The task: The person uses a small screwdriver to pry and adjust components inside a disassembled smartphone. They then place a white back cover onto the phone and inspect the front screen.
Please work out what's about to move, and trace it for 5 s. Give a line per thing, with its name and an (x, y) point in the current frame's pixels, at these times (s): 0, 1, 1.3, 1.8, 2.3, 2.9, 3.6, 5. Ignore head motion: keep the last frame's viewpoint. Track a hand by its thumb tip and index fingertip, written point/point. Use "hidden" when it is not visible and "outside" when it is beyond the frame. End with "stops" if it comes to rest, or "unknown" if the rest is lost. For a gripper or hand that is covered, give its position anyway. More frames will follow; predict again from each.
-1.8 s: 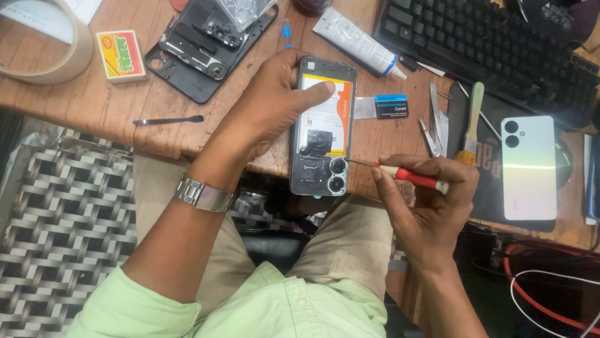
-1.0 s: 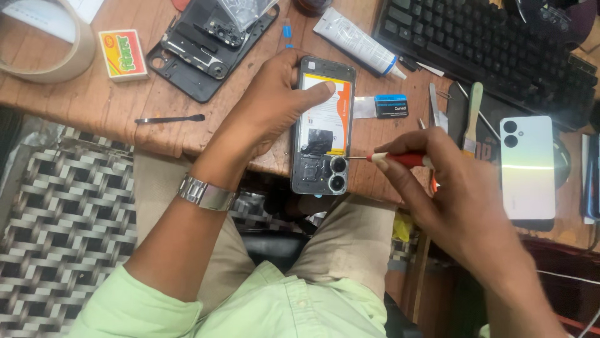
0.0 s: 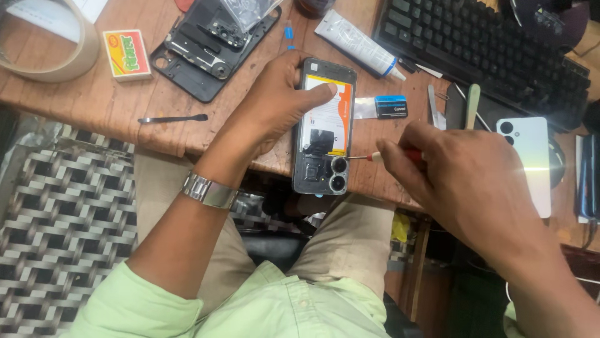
right hand: (398, 161)/(421, 163) (389, 156)/(412, 161) (385, 159)/(405, 156) (382, 156)/(395, 128) (389, 156)/(414, 156) (387, 155)/(412, 156) (376, 171)/(397, 158) (385, 157)/(414, 165)

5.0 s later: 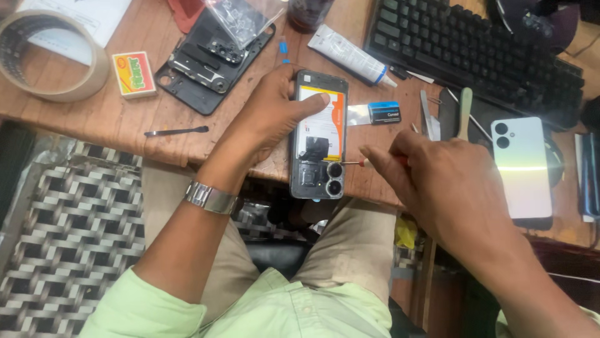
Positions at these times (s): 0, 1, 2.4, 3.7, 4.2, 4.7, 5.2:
small red and cream screwdriver: (392, 161) (425, 91) (343, 153) (354, 145) (353, 142) (353, 143) (338, 167)
right hand: (377, 161)/(407, 168) (409, 97)/(408, 84) (324, 157)/(322, 154) (327, 159)/(335, 146) (324, 164)/(332, 153) (324, 159)/(329, 151) (325, 175)/(318, 160)

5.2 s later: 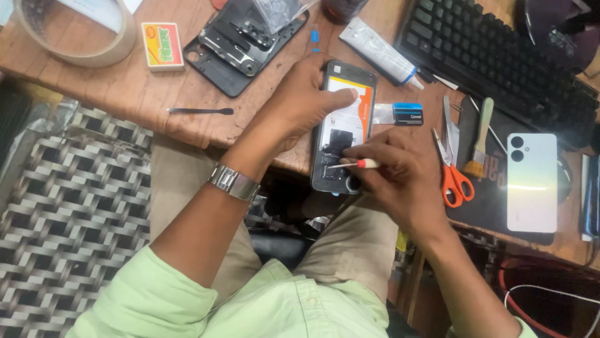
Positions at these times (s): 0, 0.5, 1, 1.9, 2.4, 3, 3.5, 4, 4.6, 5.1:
small red and cream screwdriver: (367, 163) (424, 143) (414, 156) (372, 145) (369, 147) (376, 137) stops
left hand: (354, 96)/(349, 71) (352, 93)/(347, 68) (352, 88)/(343, 62) (351, 88)/(343, 53) (349, 90)/(343, 59) stops
right hand: (353, 170)/(349, 154) (392, 141)/(389, 143) (387, 158)/(390, 150) (351, 154)/(348, 147) (348, 155)/(346, 149) (352, 154)/(357, 137) (353, 154)/(359, 137) (355, 154)/(360, 140) (351, 154)/(356, 141) (348, 154)/(354, 143)

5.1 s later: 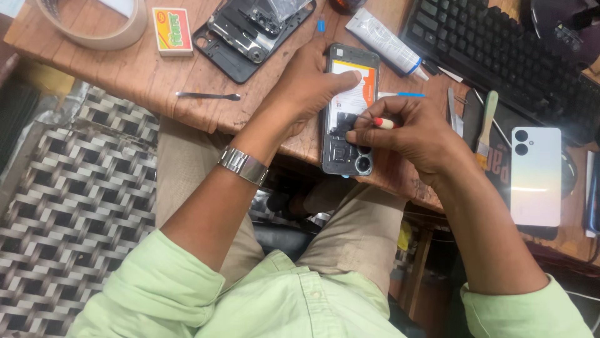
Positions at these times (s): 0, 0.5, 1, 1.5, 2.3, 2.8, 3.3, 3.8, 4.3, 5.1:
small red and cream screwdriver: (384, 123) (384, 124) (400, 146) (388, 150) (384, 143) (390, 136) (389, 136) (390, 140) stops
right hand: (355, 141)/(360, 130) (356, 139)/(362, 125) (403, 163)/(403, 154) (400, 160)/(394, 152) (382, 146)/(390, 136) (373, 153)/(390, 129) (385, 138)/(406, 137) (372, 149)/(394, 133) (372, 144)/(396, 130) (391, 139)/(422, 147)

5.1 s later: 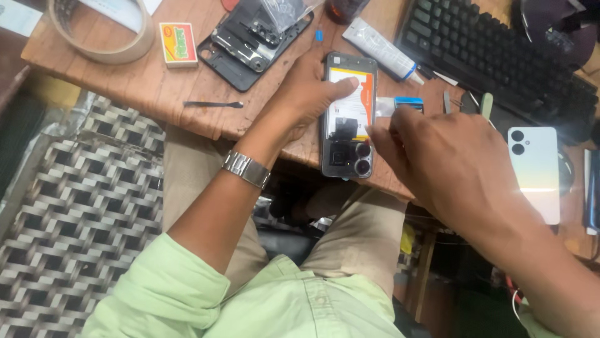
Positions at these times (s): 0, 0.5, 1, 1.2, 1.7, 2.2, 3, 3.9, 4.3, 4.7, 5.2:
smartphone with exposed battery: (350, 115) (351, 115) (349, 116) (350, 115) (347, 115) (369, 111) (371, 143) (375, 166) (385, 146) (379, 139) (370, 134)
small red and cream screwdriver: (392, 139) (388, 141) (391, 136) (402, 134) (435, 128) (450, 131) hidden (459, 135) stops
white phone back cover: (534, 174) (534, 174) (534, 174) (534, 174) (534, 174) (534, 174) (534, 174) (534, 174) (547, 184) (568, 186) (376, 132)
left hand: (354, 84)/(342, 52) (357, 82)/(351, 48) (356, 83)/(346, 56) (355, 82)/(342, 49) (354, 80)/(349, 58) (361, 69)/(357, 49) (343, 147)/(336, 132) (387, 168)/(381, 127) (359, 100)/(401, 96) (345, 97)/(395, 94) (338, 94)/(397, 98)
right hand: (389, 140)/(419, 146) (367, 149)/(386, 124) (380, 142)/(402, 141) (386, 137)/(416, 150) (410, 137)/(417, 120) (442, 138)/(453, 135) (424, 142)/(419, 134) (452, 164)/(473, 136) (510, 202)/(565, 195) (529, 196)/(578, 182) (357, 170)/(388, 122)

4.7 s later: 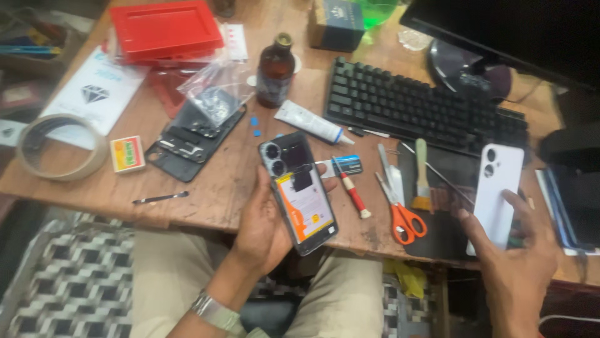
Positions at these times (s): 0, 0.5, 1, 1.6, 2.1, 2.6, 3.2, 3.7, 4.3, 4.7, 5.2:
smartphone with exposed battery: (299, 192) (292, 189) (294, 189) (296, 193) (315, 228) (306, 242) (297, 236) (295, 231) (294, 225) (293, 214) (287, 204)
white phone back cover: (496, 199) (300, 186) (298, 185) (300, 191) (317, 231) (307, 243) (298, 236) (295, 230) (295, 225) (294, 214) (288, 204)
left hand: (258, 166)/(306, 154) (256, 164)/(309, 156) (254, 160)/(305, 151) (284, 169)/(291, 139) (308, 217)/(313, 172) (310, 209)/(311, 188) (298, 199)/(295, 178) (291, 191)/(285, 178) (280, 183)/(285, 174) (294, 186)/(294, 161) (293, 176)/(288, 153)
right hand: (460, 216)/(503, 194) (284, 222)/(299, 178) (282, 222)/(294, 179) (307, 200)/(322, 169) (343, 187)/(336, 183) (333, 196)/(326, 186) (323, 226)/(326, 204) (321, 256)/(322, 239) (322, 254)/(321, 240) (329, 243)/(325, 227) (324, 249)/(323, 225)

